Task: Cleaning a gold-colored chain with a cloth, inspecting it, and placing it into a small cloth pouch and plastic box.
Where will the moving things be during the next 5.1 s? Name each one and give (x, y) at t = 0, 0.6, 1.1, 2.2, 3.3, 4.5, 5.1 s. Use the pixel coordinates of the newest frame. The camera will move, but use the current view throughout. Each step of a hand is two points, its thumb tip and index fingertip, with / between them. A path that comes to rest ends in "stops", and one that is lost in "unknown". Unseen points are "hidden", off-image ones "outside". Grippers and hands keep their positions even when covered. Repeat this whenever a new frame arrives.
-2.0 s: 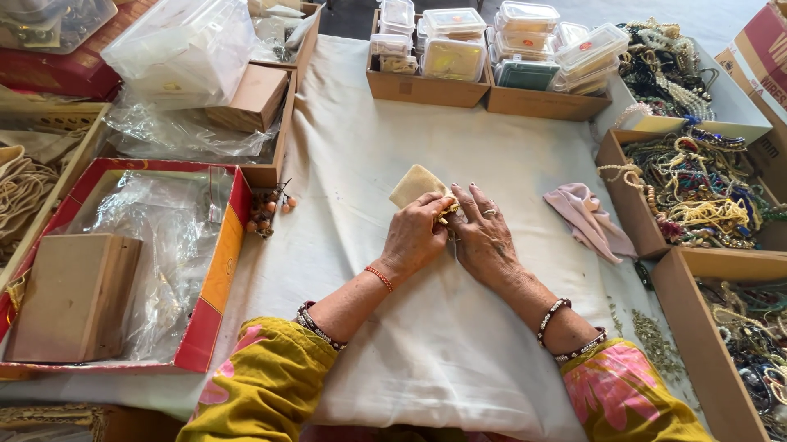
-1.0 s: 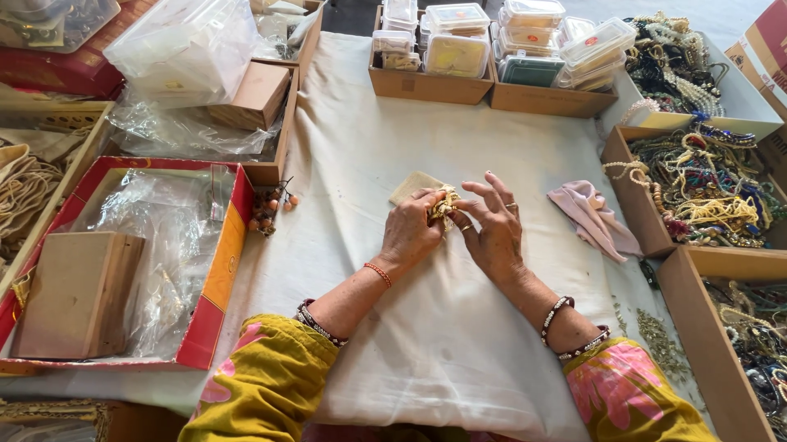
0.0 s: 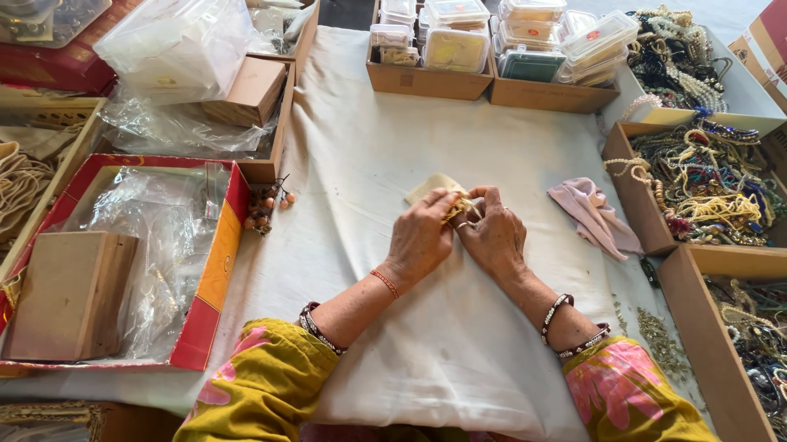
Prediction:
small beige cloth drawstring pouch: (435, 190) (436, 189) (456, 198) (452, 208) (447, 189) (429, 200) (398, 126)
left hand: (446, 221)/(457, 192) (445, 221)/(457, 191) (444, 218)/(453, 192) (422, 184)/(427, 168) (439, 190)/(436, 191) (422, 182)/(429, 188) (403, 162)/(402, 154)
right hand: (456, 214)/(475, 195) (454, 212)/(473, 189) (460, 210)/(476, 179) (470, 194)/(464, 194) (482, 191)/(475, 191) (501, 179)/(472, 193) (499, 180)/(470, 196)

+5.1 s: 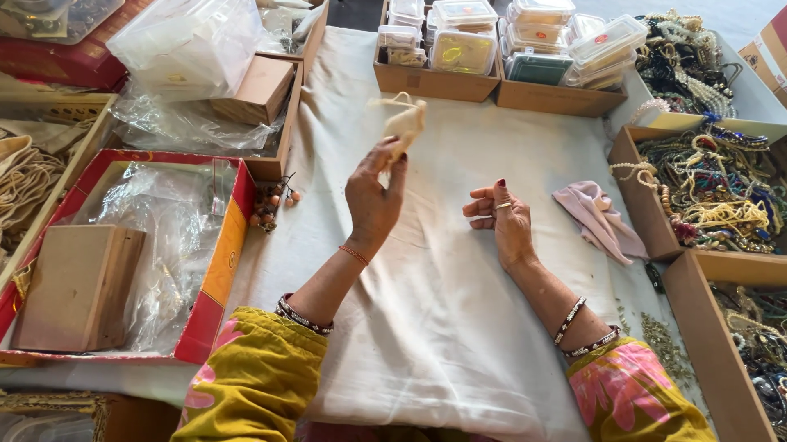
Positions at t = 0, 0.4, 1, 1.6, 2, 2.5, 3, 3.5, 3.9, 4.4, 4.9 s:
small beige cloth drawstring pouch: (403, 125) (442, 195) (425, 204) (427, 208) (441, 217) (454, 229) stops
left hand: (409, 161)/(408, 153) (440, 223)/(449, 204) (417, 183)/(414, 185) (417, 187)/(414, 189) (433, 184)/(435, 182) (435, 205)/(438, 180) (433, 215)/(426, 193) (429, 204)/(427, 187) (430, 201)/(428, 189) (416, 212)/(429, 202) (435, 208)/(435, 203)
right hand: (504, 181)/(474, 196) (508, 182)/(477, 197) (515, 179)/(486, 188) (496, 185)/(480, 189) (471, 204)/(459, 212) (495, 190)/(481, 195) (474, 199)/(473, 197) (469, 205)/(480, 188) (479, 203)/(479, 188) (478, 220)/(464, 207) (466, 212)/(463, 200)

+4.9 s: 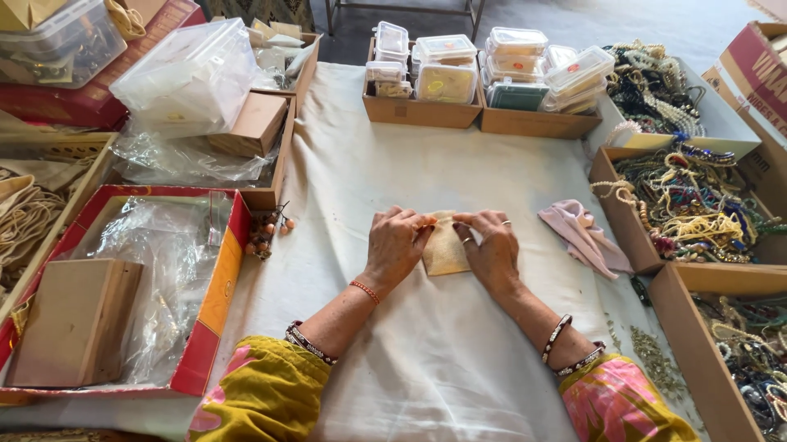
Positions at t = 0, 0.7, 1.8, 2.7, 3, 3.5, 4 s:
small clear plastic box with hinged lid: hidden hidden hidden outside outside outside (376, 235)
left hand: (430, 225)/(430, 220) (417, 220)/(429, 194) (425, 233)/(423, 209) outside outside outside (364, 259)/(389, 233)
right hand: (459, 228)/(456, 217) (462, 226)/(458, 212) (464, 206)/(464, 202) (466, 209)/(470, 206) (468, 212)/(472, 207) (460, 225)/(464, 211) (455, 233)/(461, 215)

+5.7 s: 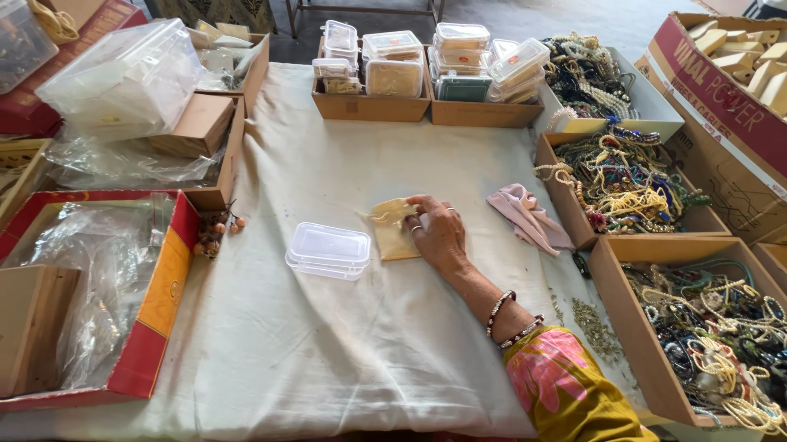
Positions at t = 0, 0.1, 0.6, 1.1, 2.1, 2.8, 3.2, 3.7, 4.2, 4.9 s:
small beige cloth drawstring pouch: (396, 230) (411, 220) (447, 207) (450, 202) (450, 202) (450, 202) (450, 202) (450, 202) (448, 207) (442, 204)
small clear plastic box with hinged lid: (328, 250) (328, 250) (328, 250) (328, 250) (339, 242) (373, 220) (391, 222) (368, 214) (360, 218) (325, 198)
left hand: outside (457, 434)/(490, 392) (340, 222)/(343, 208) (333, 224)/(339, 209) (329, 217)/(337, 209) (379, 234)/(359, 189) (387, 246)/(364, 189) (363, 228)/(366, 196) (355, 222)/(354, 199) (375, 232)/(377, 207)
right hand: (412, 218)/(413, 201) (426, 210)/(428, 194) (447, 204)/(455, 184) (408, 226)/(409, 215) (369, 275)/(367, 233) (405, 229)/(401, 208) (434, 199)/(423, 199) (458, 187)/(456, 185) (457, 204)/(470, 186) (457, 193)/(457, 184)

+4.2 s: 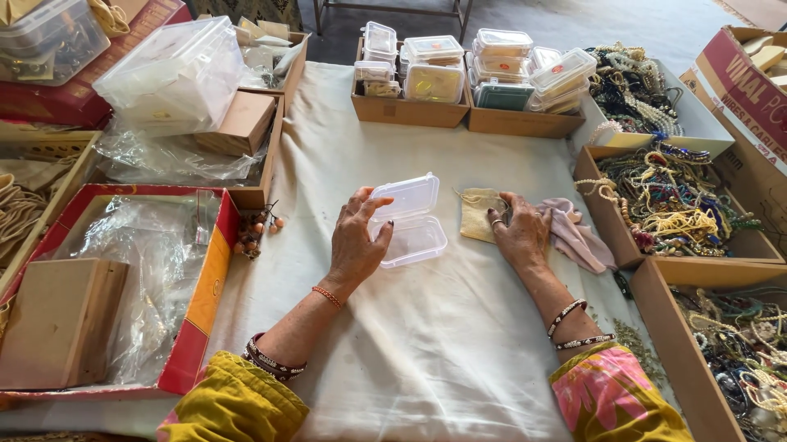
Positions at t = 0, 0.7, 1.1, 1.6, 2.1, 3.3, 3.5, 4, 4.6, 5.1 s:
small beige cloth drawstring pouch: (480, 215) (478, 212) (436, 242) (434, 241) (428, 245) (418, 243) (419, 243) (421, 241) (430, 241) (428, 245)
small clear plastic box with hinged lid: (407, 225) (401, 205) stops
left hand: (389, 225)/(390, 202) (413, 238)/(419, 213) (416, 233)/(408, 199) (403, 236)/(408, 200) (415, 231)/(409, 203) (412, 233)/(402, 217) (418, 237)/(410, 222) (416, 238)/(411, 223) (420, 242)/(410, 200) (418, 235)/(419, 231)
right hand: (490, 212)/(503, 195) (495, 202)/(495, 193) (451, 226)/(450, 220) (448, 227)/(447, 222) (447, 228)/(442, 223) (431, 237)/(427, 228) (431, 237)/(428, 228) (435, 232)/(442, 220) (444, 230)/(443, 222) (448, 236)/(445, 225)

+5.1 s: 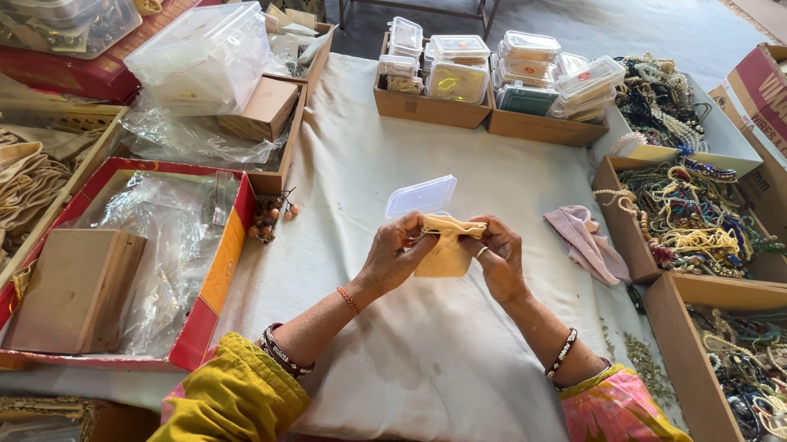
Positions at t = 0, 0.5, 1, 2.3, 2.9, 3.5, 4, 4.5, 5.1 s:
small beige cloth drawstring pouch: (444, 246) (445, 246) (444, 249) (443, 252) (427, 241) stops
left hand: (435, 235)/(436, 230) (438, 237)/(436, 228) (450, 252)/(450, 238) (443, 248)/(443, 230) (428, 237)/(426, 221) (429, 239)/(426, 221) stops
right hand: (465, 238)/(463, 227) (457, 237)/(455, 226) (454, 241)/(453, 232) (465, 232)/(464, 225) (444, 268)/(469, 230) (577, 357)/(608, 322) (570, 415)/(589, 357) (536, 364)/(556, 311) (575, 394)/(605, 342)

